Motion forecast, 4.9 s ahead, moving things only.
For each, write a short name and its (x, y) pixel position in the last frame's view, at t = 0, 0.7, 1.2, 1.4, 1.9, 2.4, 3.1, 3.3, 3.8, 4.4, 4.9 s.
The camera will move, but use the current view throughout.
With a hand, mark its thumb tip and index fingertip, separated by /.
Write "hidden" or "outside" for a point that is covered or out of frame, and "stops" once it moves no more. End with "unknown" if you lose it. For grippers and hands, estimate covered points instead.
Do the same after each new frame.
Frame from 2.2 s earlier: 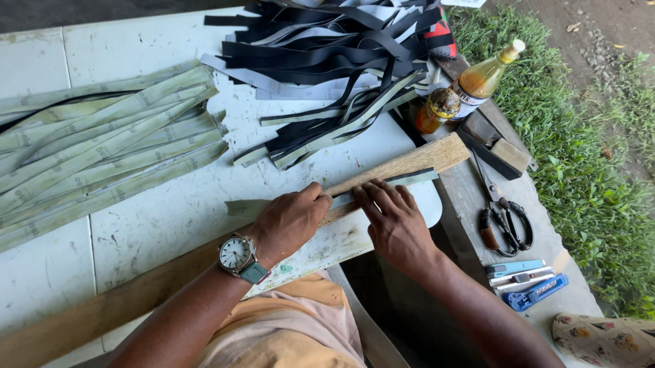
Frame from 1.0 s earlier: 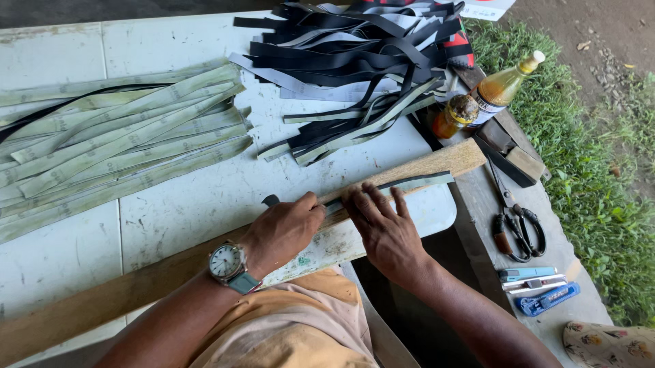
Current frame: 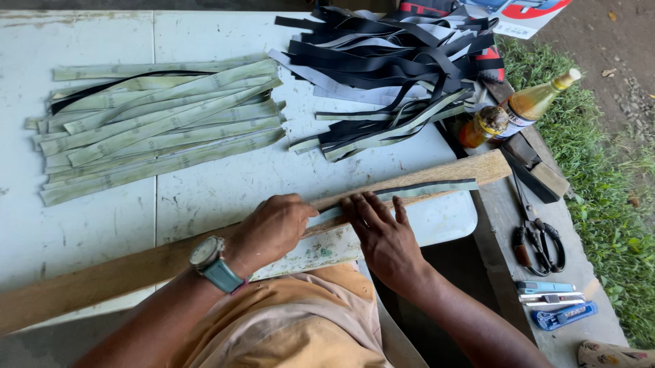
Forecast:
green and black strip: (363, 200) (345, 204) (338, 208) (336, 208) (340, 211) (340, 212) (339, 220) (343, 214) (371, 201) (383, 196) (399, 153)
left hand: (308, 218)/(315, 214) (292, 231)/(296, 224) (276, 234)/(280, 225) (276, 231)/(276, 230) (251, 239)/(264, 226) (244, 237)/(245, 241) (258, 258)/(257, 228) (259, 261)/(259, 225) (259, 258)/(259, 220) (259, 229)/(257, 217) (227, 214)/(226, 206)
right hand: (364, 235)/(347, 198) (348, 235)/(324, 204) (332, 239)/(309, 208) (326, 245)/(304, 210) (308, 254)/(291, 212) (304, 249)/(274, 218) (349, 237)/(326, 208) (380, 233)/(355, 201) (441, 213)/(426, 179) (468, 185)/(470, 171) (452, 99)/(454, 93)

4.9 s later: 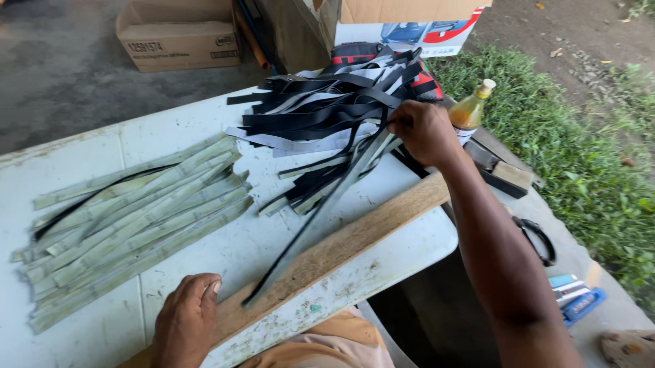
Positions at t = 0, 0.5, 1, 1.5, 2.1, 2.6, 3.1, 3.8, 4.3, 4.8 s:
green and black strip: (322, 210) (353, 172) (347, 178) stops
green and black strip: hidden hidden hidden (167, 233) (164, 246) (166, 252) (245, 184) (273, 288) (266, 294) (260, 295)
left hand: (216, 288)/(215, 279) (196, 320)/(191, 316) (215, 308)/(207, 303) (216, 299)/(208, 293) (235, 215)/(233, 221) (210, 248)/(220, 228) (175, 248)/(156, 249) (221, 338)/(229, 288) (167, 355)/(153, 365) (346, 236)/(349, 220)
right hand: (395, 127)/(396, 121) (413, 110)/(400, 88) (394, 121)/(384, 98) (264, 187)/(256, 187) (235, 224)/(238, 213) (243, 242)/(242, 238) (344, 137)/(334, 131) (394, 197)/(383, 190) (377, 223)/(374, 218) (382, 220)/(375, 201)

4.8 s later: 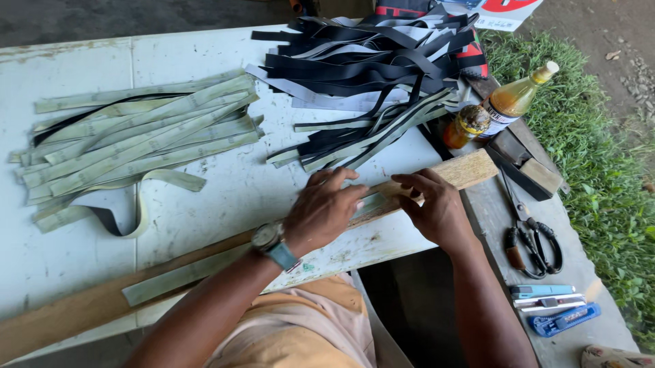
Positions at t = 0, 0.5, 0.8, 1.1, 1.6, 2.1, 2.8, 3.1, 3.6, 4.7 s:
green and black strip: (256, 247) (251, 249) (247, 249) (246, 250) (246, 251) (251, 249) (267, 239) (272, 238) (257, 251) (343, 210)
left hand: (358, 207)/(364, 191) (356, 209)/(369, 198) (350, 212)/(362, 204) (350, 214)/(358, 205) (347, 215)/(347, 214) (336, 223)/(338, 220) (320, 232)/(324, 227) (313, 235)/(324, 221) (306, 243)/(315, 228) (379, 203)/(376, 205)
right hand: (398, 199)/(396, 177) (383, 208)/(388, 182) (386, 211)/(382, 177) (385, 212)/(378, 182) (381, 226)/(368, 193) (377, 235)/(364, 200) (375, 233)/(344, 203) (412, 220)/(389, 186) (373, 213)/(368, 201) (428, 218)/(411, 181)

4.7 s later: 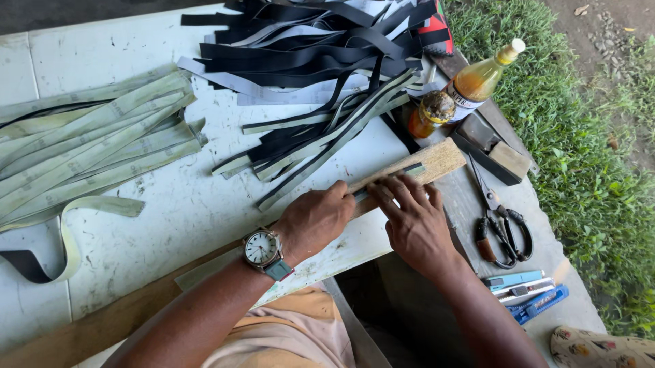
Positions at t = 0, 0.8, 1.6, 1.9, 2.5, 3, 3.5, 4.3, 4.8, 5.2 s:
green and black strip: (302, 223) (298, 223) (306, 221) (311, 221) (319, 223) (315, 225) (312, 227) (303, 232) (295, 235) (293, 237)
left hand: (341, 211)/(337, 213) (322, 224)/(320, 223) (310, 231)/(310, 230) (307, 238)/(305, 236) (289, 247)/(289, 247) (273, 259)/(279, 251) (256, 267)/(266, 253) (238, 276)/(247, 262) (214, 289)/(225, 268) (194, 293)/(212, 271)
right hand: (393, 222)/(373, 185) (373, 229)/(347, 199) (364, 233)/(335, 203) (357, 241)/(332, 208) (348, 247)/(316, 217) (336, 256)/(304, 225) (322, 264)/(292, 232) (304, 272)/(274, 243) (286, 280)/(254, 249) (272, 289)/(241, 254)

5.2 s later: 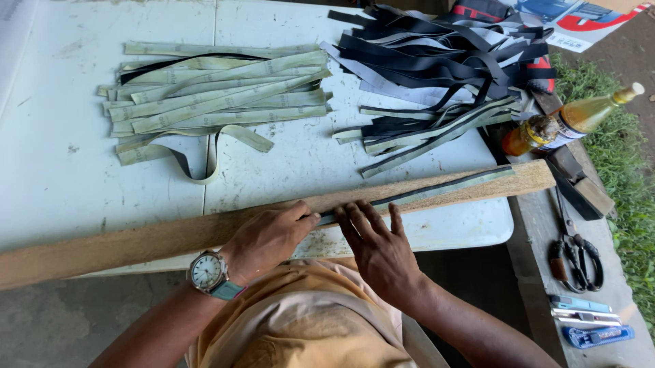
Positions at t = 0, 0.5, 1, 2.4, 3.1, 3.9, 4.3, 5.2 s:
green and black strip: (389, 202) (391, 205) (393, 207) (418, 196) (427, 198) (455, 121) (487, 118) (487, 118)
green and black strip: (201, 181) (201, 181) (201, 181) (201, 181) (201, 181) (201, 181) (201, 181) (249, 181)
left hand: (299, 229)/(315, 215) (294, 232)/(309, 219) (282, 228)/(286, 223) (303, 249)/(310, 211) (307, 228)/(296, 207) (292, 224)/(282, 208) (287, 230)/(284, 224) (296, 184)/(294, 168)
right hand: (357, 246)/(340, 208) (348, 250)/(331, 215) (326, 256)/(316, 214) (476, 207)/(458, 175) (505, 180)/(512, 173) (538, 74)/(538, 59) (419, 87)/(409, 72) (329, 165)/(321, 156)

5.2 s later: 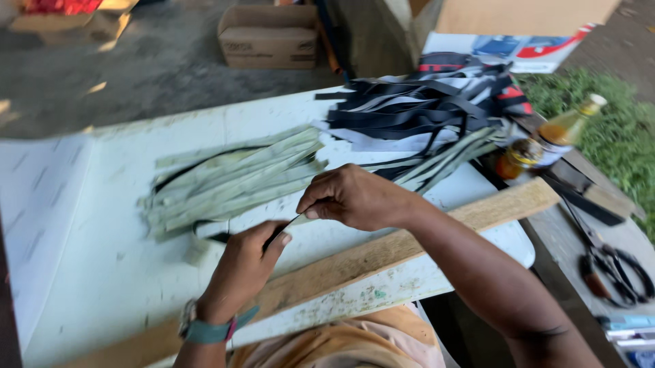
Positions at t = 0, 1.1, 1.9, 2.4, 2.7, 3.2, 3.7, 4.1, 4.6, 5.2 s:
green and black strip: (251, 241) (341, 249) (322, 271) (326, 264) (324, 271) (323, 273) (327, 267) (321, 269) (324, 268) (327, 262)
green and black strip: hidden (251, 234) (229, 216) stops
left hand: (290, 237)/(287, 223) (215, 280)/(208, 267) (225, 294)/(200, 256) (411, 238)/(413, 220) (417, 233)/(419, 214) (415, 230)/(425, 219) (419, 234)/(422, 223) (408, 235)/(412, 229) (401, 237)/(405, 232) (392, 238)/(393, 236)
right hand: (311, 216)/(304, 210) (443, 217)/(437, 206) (435, 221)/(433, 214) (433, 215)/(431, 207) (448, 215)/(444, 204) (442, 225)/(445, 198) (442, 236)/(443, 206) (446, 245)/(435, 211) (446, 244)/(431, 216) (441, 251)/(418, 218)

